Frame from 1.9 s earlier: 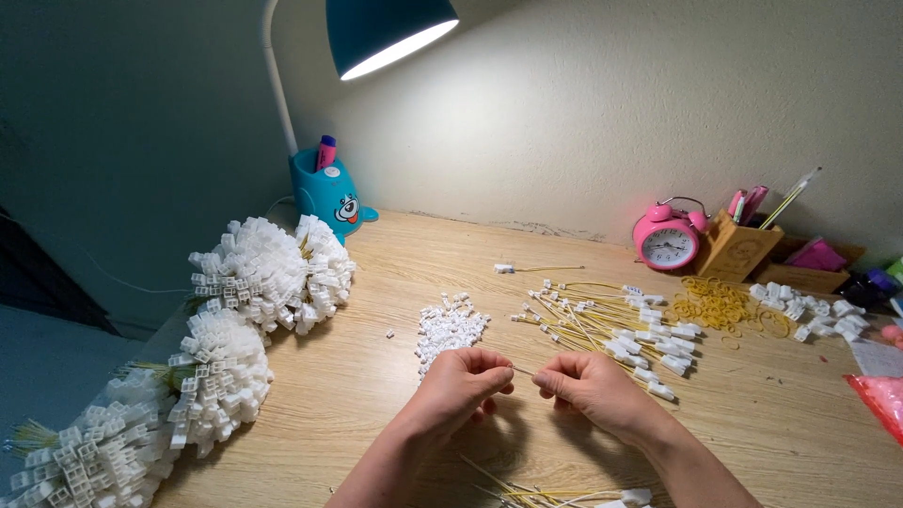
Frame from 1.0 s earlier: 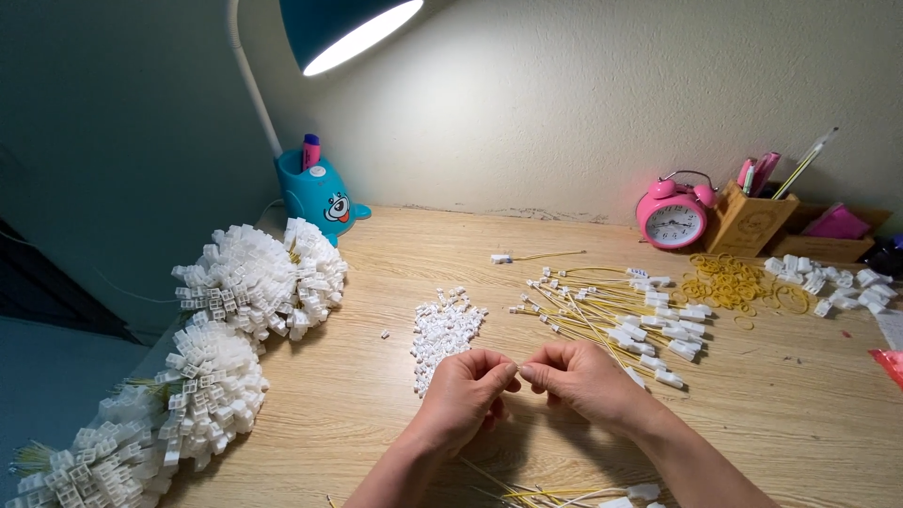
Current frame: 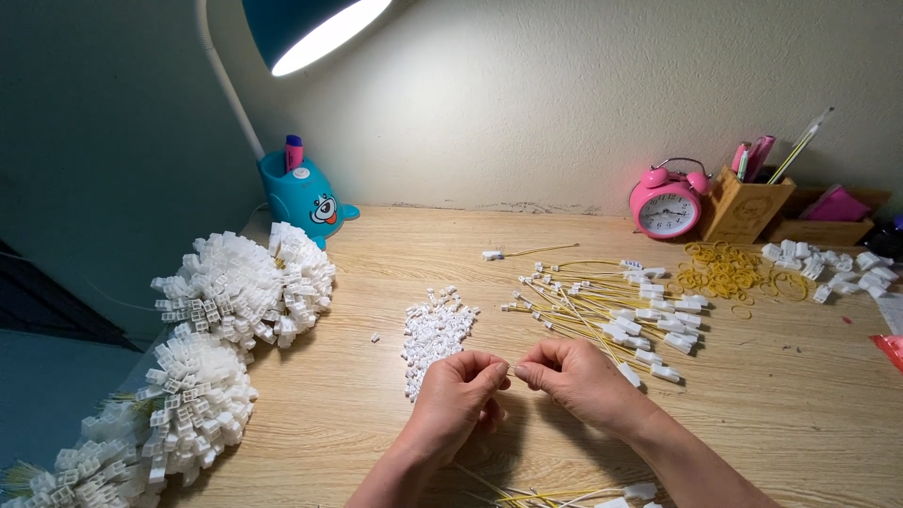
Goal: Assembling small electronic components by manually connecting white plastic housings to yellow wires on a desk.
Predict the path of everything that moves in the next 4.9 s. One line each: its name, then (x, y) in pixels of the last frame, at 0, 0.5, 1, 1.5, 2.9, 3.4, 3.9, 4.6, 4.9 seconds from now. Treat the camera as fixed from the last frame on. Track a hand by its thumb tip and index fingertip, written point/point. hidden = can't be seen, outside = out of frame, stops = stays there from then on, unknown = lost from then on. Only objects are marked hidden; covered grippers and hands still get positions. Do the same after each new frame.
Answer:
left hand: (508, 363)/(506, 375) (508, 373)/(509, 371) (509, 367)/(504, 377) (445, 330)/(451, 321) (497, 370)/(495, 360) (501, 377)/(502, 367) (505, 380)/(504, 372) (510, 382)/(499, 359) (509, 378)/(501, 358)
right hand: (516, 369)/(525, 384) (515, 370)/(520, 381) (513, 376)/(517, 384) (518, 369)/(528, 383) (525, 377)/(537, 387) (527, 376)/(541, 388) (531, 380)/(543, 392) (525, 382)/(538, 396) (520, 380)/(533, 395)

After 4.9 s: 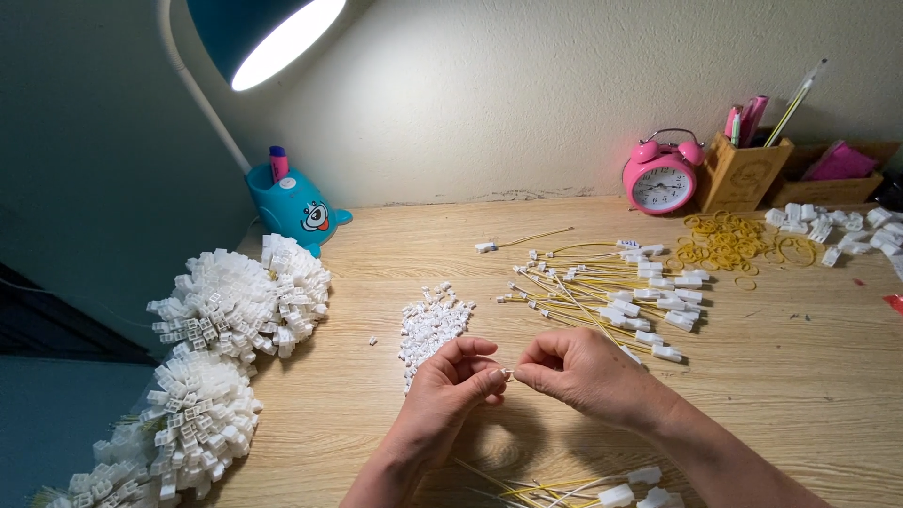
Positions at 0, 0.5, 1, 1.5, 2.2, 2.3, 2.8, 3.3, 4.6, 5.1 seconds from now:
yellow wire pair with white connector: (514, 374) (513, 371) (516, 365) (522, 362) (524, 363) (525, 363) (519, 367) (560, 322) hidden hidden
yellow wire pair with white connector: hidden hidden hidden hidden hidden hidden hidden hidden (598, 393) (523, 376)
left hand: (502, 372)/(494, 352) (493, 365)/(484, 345) (491, 363)/(479, 347) (494, 365)/(485, 346) (495, 365)/(487, 347) (496, 367)/(486, 348) (500, 371)/(490, 352) (484, 354)/(478, 336) (499, 358)/(512, 358) (491, 353)/(498, 353)
right hand: (513, 372)/(526, 387) (518, 382)/(521, 381) (519, 368)/(525, 364) (523, 369)/(535, 372) (526, 369)/(535, 371) (527, 367)/(536, 369) (518, 370)/(529, 375) (562, 337)/(549, 301) (624, 415)/(634, 423) (571, 403)/(572, 410)

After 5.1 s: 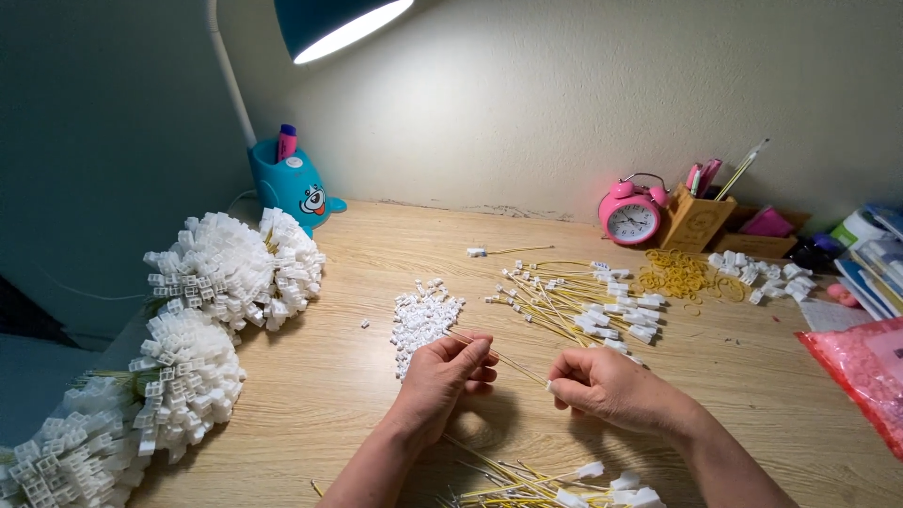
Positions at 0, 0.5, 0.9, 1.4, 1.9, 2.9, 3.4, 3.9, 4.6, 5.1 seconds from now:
yellow wire pair with white connector: (514, 364) (525, 364) (538, 363) (508, 356) (529, 352) (530, 355) (507, 355) stops
left hand: (488, 341)/(492, 343) (474, 335)/(477, 335) (480, 337)/(478, 347) (485, 341)/(484, 353) (478, 333)/(475, 326) (485, 335)/(490, 345) (502, 351)/(509, 349) (504, 351)/(502, 358) (499, 352)/(496, 359) (457, 316)/(465, 316)
right hand: (555, 391)/(555, 397) (562, 383)/(562, 390) (581, 364)/(572, 380) (511, 358)/(520, 378) (562, 361)/(551, 363) (563, 363)/(561, 359) (507, 358)/(507, 371) (505, 353)/(506, 365) (500, 356)/(505, 369) (504, 353)/(510, 363)

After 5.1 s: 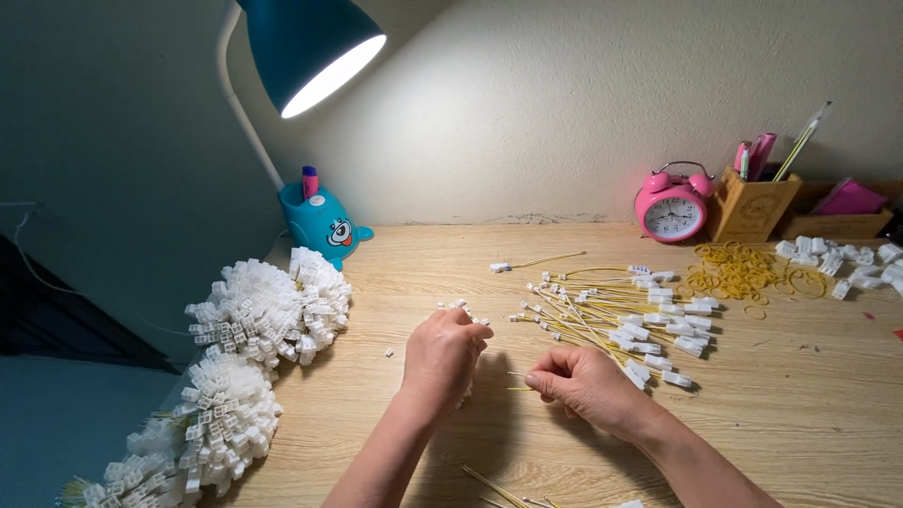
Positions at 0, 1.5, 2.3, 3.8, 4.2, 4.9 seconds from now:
left hand: (480, 339)/(488, 338) (496, 366)/(502, 362) (498, 370)/(507, 362) (512, 376)/(506, 356) stops

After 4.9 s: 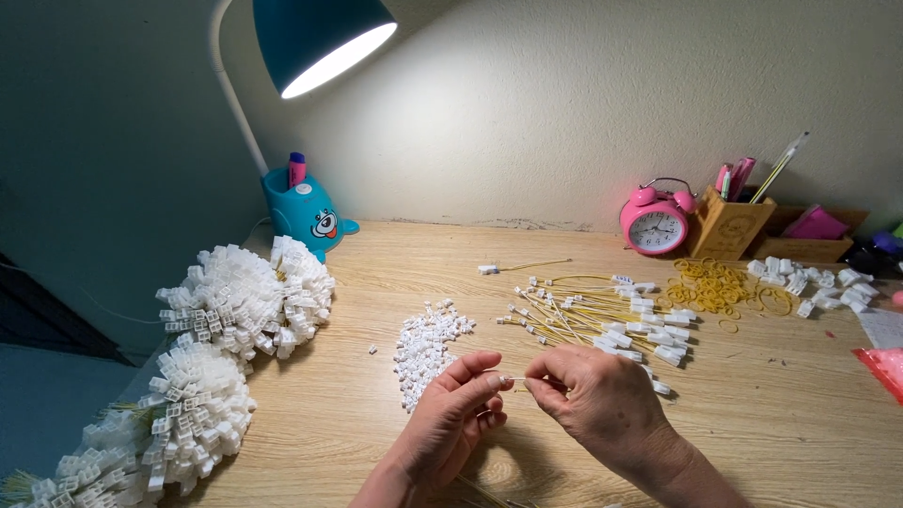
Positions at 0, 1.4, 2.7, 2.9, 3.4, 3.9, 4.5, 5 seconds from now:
right hand: (534, 380)/(536, 389) (516, 392)/(514, 394) (518, 375)/(520, 376) (519, 375)/(522, 378) (519, 373)/(525, 380) (514, 375)/(523, 376) (513, 379)/(521, 386) (516, 387)/(524, 371)

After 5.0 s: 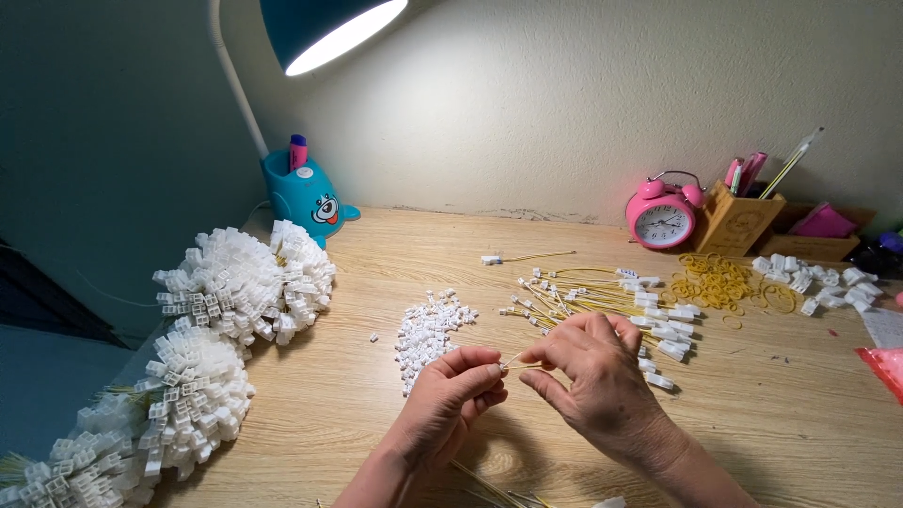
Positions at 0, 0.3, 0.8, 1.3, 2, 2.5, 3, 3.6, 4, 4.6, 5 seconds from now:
yellow wire pair with white connector: (525, 360) (535, 346) (548, 350) (553, 351) (561, 350) (593, 344) hidden hidden hidden hidden hidden
small white plastic housing: (502, 367) (488, 359) (487, 354) (488, 359) (492, 359) hidden hidden hidden hidden hidden hidden
yellow wire pair with white connector: hidden hidden hidden hidden hidden outside (572, 491) (582, 389) (584, 381) (511, 383) (510, 382)
left hand: (501, 370)/(496, 361) (484, 362)/(492, 349) (480, 357)/(486, 349) (484, 360)/(489, 351) (494, 361)/(491, 344) (513, 379)/(515, 352) (532, 404)/(544, 382) (524, 386)/(544, 398) (517, 386)/(521, 385) (503, 389)/(508, 376) (481, 361)/(483, 354)
right hand: (519, 378)/(528, 363) (557, 352)/(557, 350) (590, 354)/(585, 358) (599, 350)/(598, 352) (616, 307)/(603, 339) (624, 368)/(620, 363) (618, 493)/(623, 490) (647, 379)/(636, 384) (657, 373)/(647, 374) (513, 389)/(518, 407) (510, 382)/(522, 394)

